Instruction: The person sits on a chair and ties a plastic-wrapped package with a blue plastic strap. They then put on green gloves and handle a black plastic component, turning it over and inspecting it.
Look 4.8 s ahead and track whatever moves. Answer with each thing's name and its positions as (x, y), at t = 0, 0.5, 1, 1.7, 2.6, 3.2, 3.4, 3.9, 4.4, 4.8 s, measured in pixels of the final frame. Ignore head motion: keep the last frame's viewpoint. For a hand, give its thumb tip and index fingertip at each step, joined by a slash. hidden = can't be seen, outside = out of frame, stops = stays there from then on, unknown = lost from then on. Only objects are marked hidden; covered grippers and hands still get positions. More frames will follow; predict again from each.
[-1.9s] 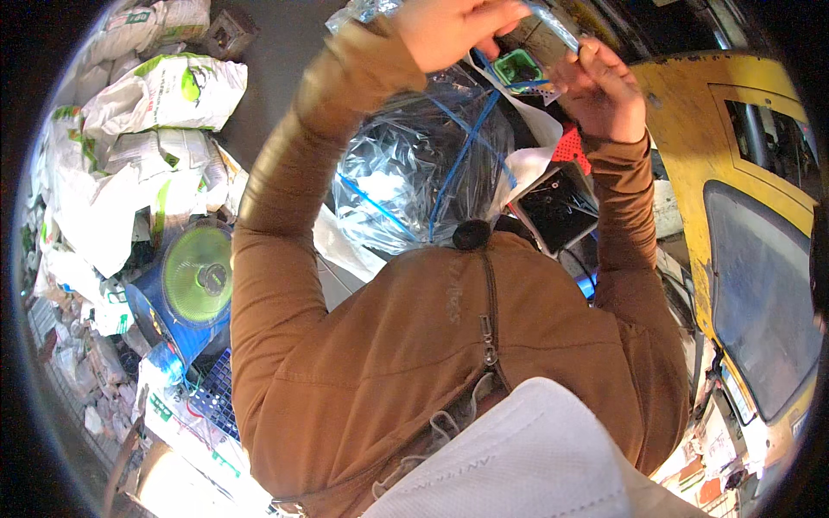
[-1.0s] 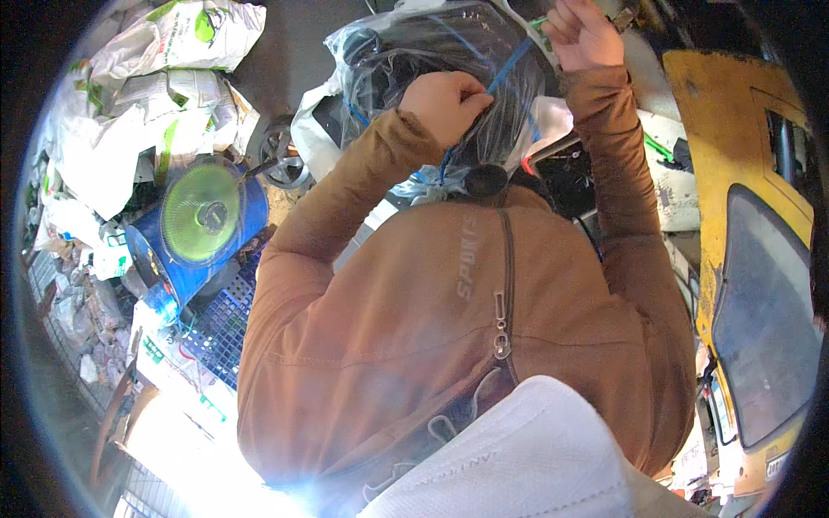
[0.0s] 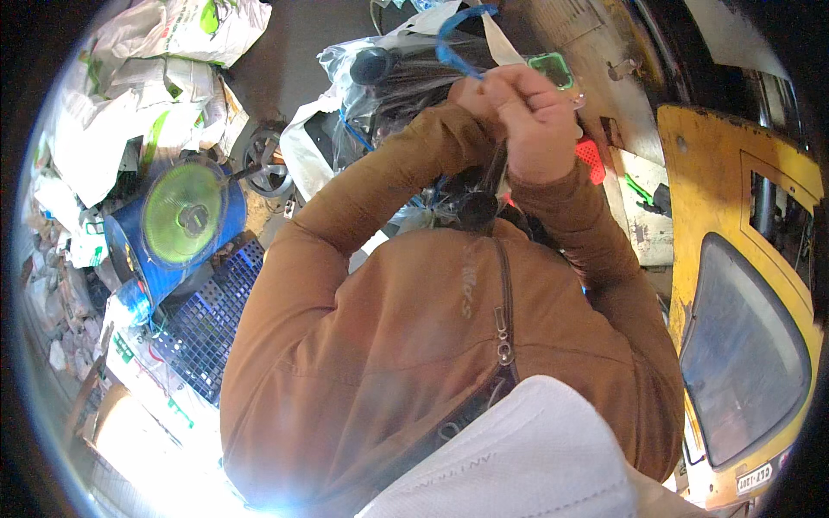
blue plastic strap: (456, 58) (493, 39) (459, 81) (432, 143) (374, 140) (348, 110) (361, 129) (394, 174) (361, 217) (367, 221)
white sack with plastic-wrapped package: (408, 110) (408, 110) (408, 110) (408, 110) (415, 136) (392, 115) (416, 135) (437, 174) (410, 231) (408, 227)
left hand: (517, 102)/(508, 99) (491, 125)/(480, 126) (451, 102)/(445, 90) (430, 168)/(426, 147) (311, 182)/(324, 196) (305, 180)/(294, 178) (323, 178)/(312, 182) (343, 207)/(343, 200) (347, 220)/(348, 215) (353, 228)/(348, 233)
right hand: (492, 74)/(481, 75) (526, 67)/(511, 69) (476, 105)/(468, 99) (441, 155)/(438, 143) (536, 125)/(530, 112) (646, 191)/(653, 204) (637, 201)/(635, 206) (483, 237)/(474, 218) (350, 206)/(356, 196) (340, 215)/(345, 194)

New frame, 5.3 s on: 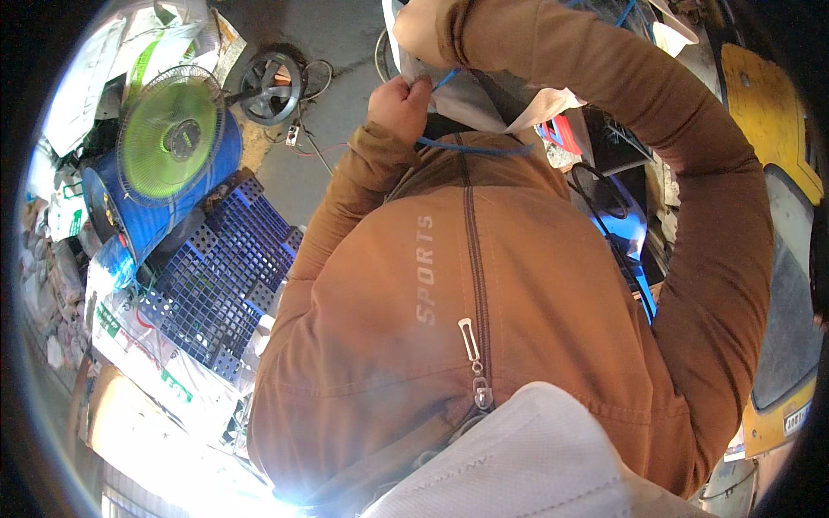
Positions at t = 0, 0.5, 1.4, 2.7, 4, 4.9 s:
blue plastic strap: (444, 80) (443, 87) (490, 49) (465, 37) (541, 47) (457, 67)
white sack with plastic-wrapped package: (505, 93) (500, 94) (518, 56) (544, 30) (495, 9) (454, 25)
left hand: (430, 76)/(421, 97) (425, 83)/(429, 92) (422, 83)/(421, 96) (387, 80)/(384, 88) (440, 90)/(438, 98) (461, 100)/(461, 104)
right hand: (424, 68)/(426, 47) (429, 78)/(426, 61) (636, 23)/(630, 11) (761, 136)/(761, 124) (451, 78)/(453, 69) (465, 66)/(463, 59)

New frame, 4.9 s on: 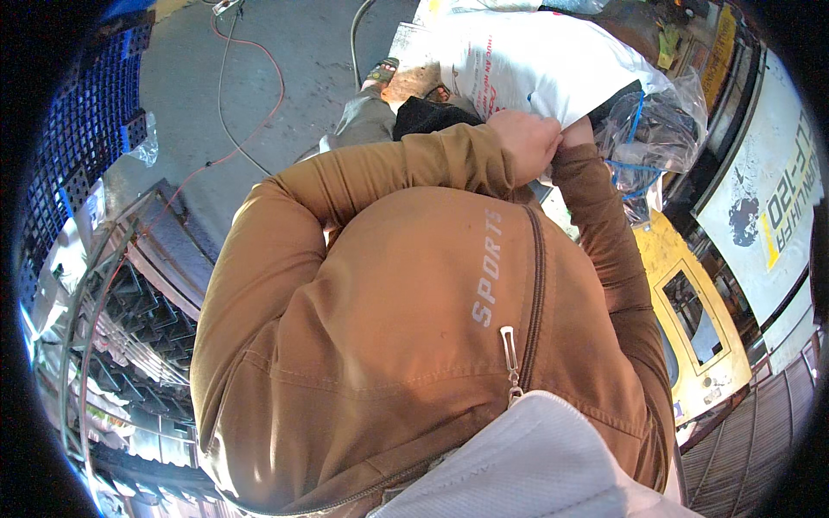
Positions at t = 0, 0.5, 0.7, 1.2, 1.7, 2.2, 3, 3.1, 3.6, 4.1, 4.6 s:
blue plastic strap: (534, 101) (622, 163) (611, 163) (581, 123) (639, 103) (667, 118) (634, 143) (634, 143) (663, 129) (669, 130) (656, 167)
white sack with plastic-wrapped package: (570, 84) (579, 87) (584, 90) (604, 117) (609, 133) (621, 137) (621, 137) (621, 137) (621, 137) (621, 137) (619, 102)
left hand: (559, 146)/(545, 143) (531, 93)/(531, 108) (522, 98)/(520, 100) (539, 65)/(537, 86) (632, 92)/(632, 107) (682, 147)/(675, 151) (673, 111)/(668, 127) (672, 122)/(668, 135) (675, 163)/(665, 163) (681, 164)/(674, 171) (652, 164)/(642, 170)
right hand: (545, 110)/(542, 101) (538, 102)/(535, 89) (539, 115)/(535, 99) (650, 173)/(654, 159) (636, 163)/(638, 155) (630, 140)/(631, 137) (625, 149)/(625, 143) (626, 150)/(625, 144) (618, 148)/(617, 136) (623, 145)/(619, 140) (673, 70)/(665, 59)

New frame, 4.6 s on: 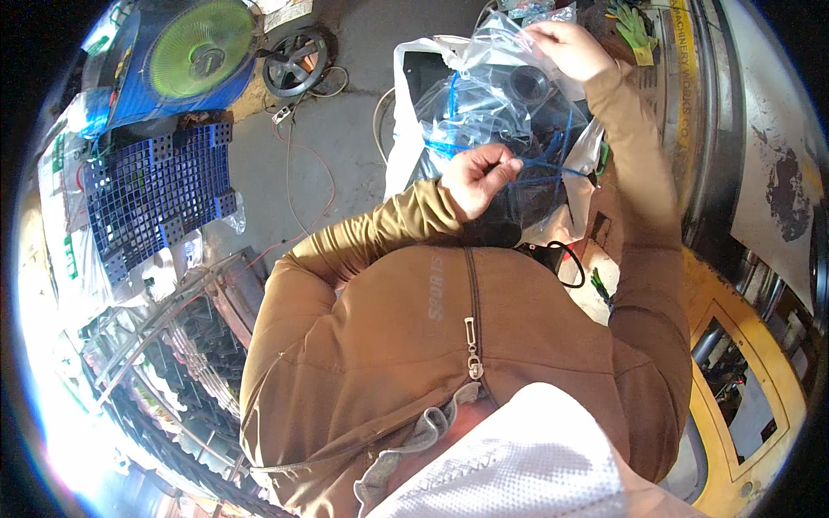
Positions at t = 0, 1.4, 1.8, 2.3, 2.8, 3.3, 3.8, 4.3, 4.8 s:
blue plastic strap: (531, 163) (459, 151) (463, 150) (453, 153) (529, 166) (532, 135) (440, 149) (492, 186) (479, 178)
white sack with plastic-wrapped package: (492, 117) (489, 120) (491, 117) (496, 123) (507, 144) (509, 161) (444, 187) (409, 260) (409, 260)
left hand: (518, 162)/(510, 177) (524, 172)/(515, 178) (524, 177)/(517, 182) (521, 177)/(512, 184) (513, 158)/(510, 172) (504, 124)/(500, 142) (458, 98)/(444, 121) (455, 167)/(451, 177) (423, 159)/(435, 155)
right hand: (523, 37)/(513, 34) (503, 65)/(489, 46) (492, 59)/(490, 54) (497, 58)/(487, 52) (598, 51)/(589, 22) (476, 227)/(507, 198) (478, 228)/(542, 227) (414, 174)/(401, 175) (426, 180)/(411, 176)

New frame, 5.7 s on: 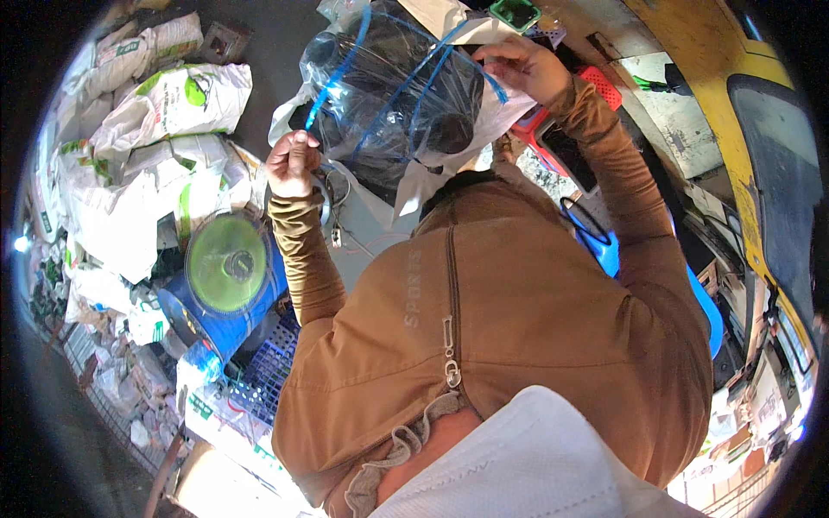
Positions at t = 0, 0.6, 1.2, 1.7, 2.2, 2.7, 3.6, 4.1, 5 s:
blue plastic strap: (330, 84) (317, 83) (355, 81) (436, 59) (442, 61) (480, 80) (429, 90) (437, 56) (441, 61)
left hand: (298, 135)/(311, 142) (294, 144)/(310, 148) (321, 141)/(335, 143) (435, 68)/(423, 70) (444, 75)/(442, 65) (446, 89)/(453, 76) (450, 85)/(443, 90) (420, 98)/(439, 81) (423, 111)/(426, 101)
right hand: (489, 71)/(478, 58) (486, 75)/(475, 53) (498, 55)/(496, 47) (478, 67)/(465, 65) (454, 60)/(448, 54) (465, 60)/(459, 57) (478, 98)/(463, 91) (455, 65)/(449, 60) (485, 72)/(466, 70)

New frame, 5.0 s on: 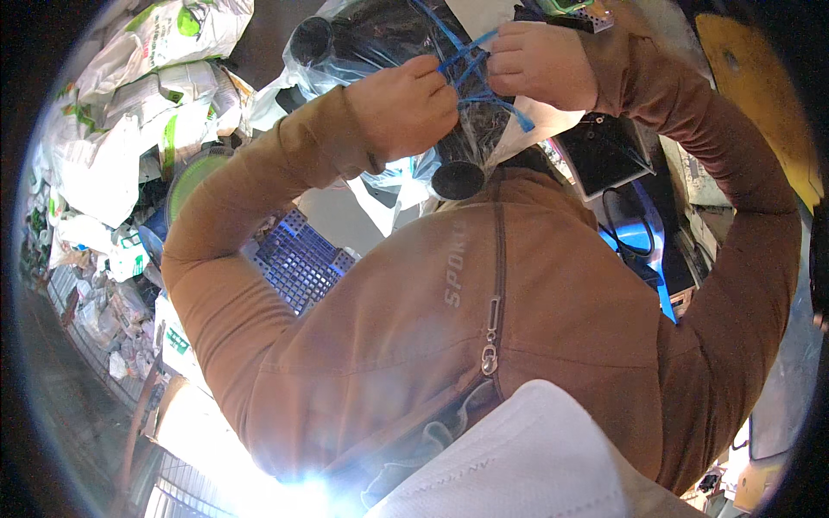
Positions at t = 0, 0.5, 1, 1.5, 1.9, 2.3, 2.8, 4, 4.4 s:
blue plastic strap: (466, 62) (458, 79) (471, 62) (470, 78) (460, 68) (462, 74) (470, 75) (456, 68) (460, 90)
left hand: (429, 122)/(436, 110) (435, 126)/(432, 111) (455, 125)/(447, 124) (455, 128)/(455, 114) (436, 117)/(441, 100) (438, 110)/(428, 102) (453, 86)/(463, 95) (461, 95)/(452, 94) (429, 105)/(428, 106)
right hand: (517, 87)/(494, 80) (516, 109)/(515, 100) (484, 67)/(498, 93) (492, 96)/(501, 106) (478, 97)/(471, 71) (492, 95)/(493, 86) (498, 119)/(498, 113) (449, 60)/(456, 61) (494, 69)/(474, 66)

